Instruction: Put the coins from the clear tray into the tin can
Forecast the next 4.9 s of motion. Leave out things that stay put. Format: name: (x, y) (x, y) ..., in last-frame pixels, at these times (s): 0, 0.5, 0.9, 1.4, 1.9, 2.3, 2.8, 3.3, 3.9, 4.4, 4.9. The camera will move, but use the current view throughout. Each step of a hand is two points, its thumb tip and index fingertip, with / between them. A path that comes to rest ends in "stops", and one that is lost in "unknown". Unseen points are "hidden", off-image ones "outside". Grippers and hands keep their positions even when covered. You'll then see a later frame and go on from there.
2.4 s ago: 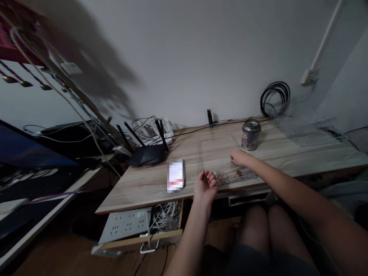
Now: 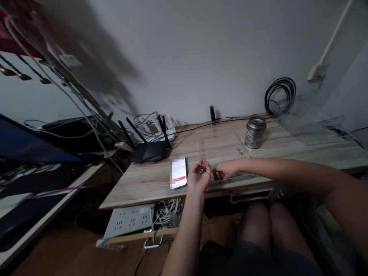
handful of coins: (202, 170) (203, 170) (220, 162) stops
left hand: (200, 166)/(199, 160) (202, 166)/(202, 159) (220, 157)/(222, 153) (223, 159)/(223, 152) (224, 158)/(224, 152) (221, 158)/(222, 152) (223, 158)/(223, 153) (223, 156)/(223, 152) (223, 156)/(227, 151) (223, 156)/(227, 151) (219, 155)/(225, 151)
right hand: (224, 180)/(216, 180) (223, 179)/(221, 181) (226, 156)/(225, 160) (256, 119)/(258, 120) (255, 124)/(257, 122) (250, 119)/(252, 118) (227, 154)/(226, 155) (252, 118)/(255, 120) (240, 128)/(239, 129) (254, 120)/(255, 118) (230, 152)/(225, 151)

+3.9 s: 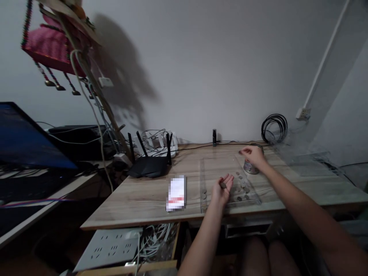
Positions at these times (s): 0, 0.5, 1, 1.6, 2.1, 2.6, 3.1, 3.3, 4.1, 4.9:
left hand: (224, 179)/(228, 174) (224, 179)/(227, 174) (220, 177)/(226, 174) (221, 178)/(226, 174) (215, 175)/(225, 172) (224, 176)/(228, 173) (244, 181)/(244, 177) (240, 180)/(240, 179) (244, 192)/(242, 187) (248, 198)/(247, 201)
right hand: (241, 153)/(240, 153) (253, 147)/(255, 145) (231, 175)/(226, 174) (257, 146)/(255, 145) (226, 183)/(223, 185) (254, 146)/(254, 146) (247, 170)/(247, 175) (249, 169)/(248, 173) (251, 167)/(249, 171) (252, 166)/(250, 171)

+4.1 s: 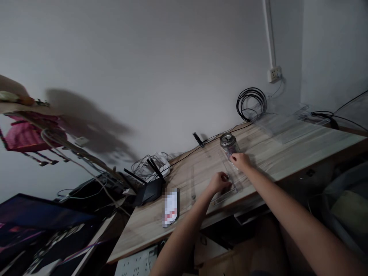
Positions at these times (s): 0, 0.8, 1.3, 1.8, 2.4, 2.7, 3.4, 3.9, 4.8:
handful of coins: hidden hidden (205, 188) (202, 197) (212, 185) (207, 187) stops
left hand: (230, 184)/(229, 179) (231, 190)/(231, 193) (205, 182)/(204, 181) (201, 189)/(199, 186) (210, 178)/(211, 176) (206, 180)/(204, 180) (207, 180)/(206, 178) (207, 180)/(207, 178) (206, 181)/(203, 183)
right hand: (231, 156)/(233, 161) (232, 156)/(234, 160) (222, 184)/(222, 181) (234, 187)/(232, 187) (215, 182)/(216, 181) (225, 191)/(220, 188) (235, 186)/(234, 190) (236, 186)/(235, 189) (227, 188)/(227, 186)

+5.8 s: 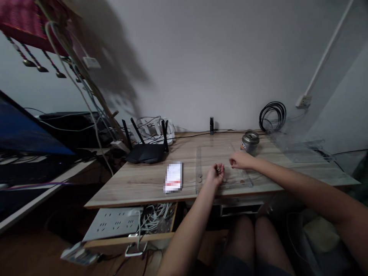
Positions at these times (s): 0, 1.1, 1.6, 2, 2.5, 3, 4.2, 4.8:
handful of coins: (218, 172) hidden hidden (224, 172) stops
left hand: (218, 165)/(219, 165) (224, 181)/(224, 180) (220, 165)/(221, 165) (227, 165)/(226, 167) (228, 164)/(226, 160) (229, 164)/(231, 163) (227, 162)/(227, 159) (225, 166)/(227, 163)
right hand: (233, 170)/(232, 167) (232, 186)/(230, 186) (228, 165)/(230, 163) (243, 136)/(245, 135) (233, 150)/(231, 152) (230, 153)/(229, 154) (224, 164)/(223, 166) (250, 134)/(251, 135)

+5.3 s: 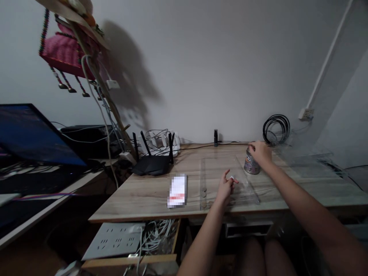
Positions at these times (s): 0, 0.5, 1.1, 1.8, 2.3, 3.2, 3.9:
handful of coins: (232, 182) (232, 185) (232, 185) (230, 181) (231, 185) (229, 184) (223, 184)
left hand: (235, 178)/(229, 170) (234, 184)/(235, 178) (233, 176)/(229, 172) (232, 176)/(228, 172) (233, 178)/(233, 174) (229, 175)/(231, 173) (222, 178)/(224, 173)
right hand: (248, 150)/(248, 150) (252, 147)/(253, 148) (232, 180)/(229, 182) (244, 157)/(242, 157) (241, 159)/(241, 161) (231, 173)/(231, 176) (256, 147)/(256, 146)

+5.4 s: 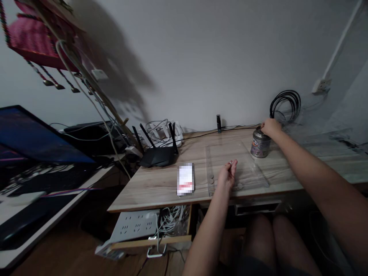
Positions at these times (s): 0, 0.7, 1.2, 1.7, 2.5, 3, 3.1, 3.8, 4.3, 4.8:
left hand: (230, 164)/(229, 160) (231, 165)/(231, 159) (228, 162)/(232, 159) (219, 159)/(227, 158) (203, 159)/(206, 155) (205, 171)/(208, 169) (206, 172)/(208, 170) (221, 165)/(215, 172) (221, 166)/(222, 167) (204, 174)/(205, 169)
right hand: (262, 130)/(262, 128) (232, 167)/(231, 167) (263, 129)/(264, 129) (231, 171)/(231, 170) (248, 138)/(247, 138) (211, 181)/(211, 177) (212, 181)/(211, 178) (242, 186)/(235, 182) (239, 182)/(236, 180) (222, 190)/(215, 189)

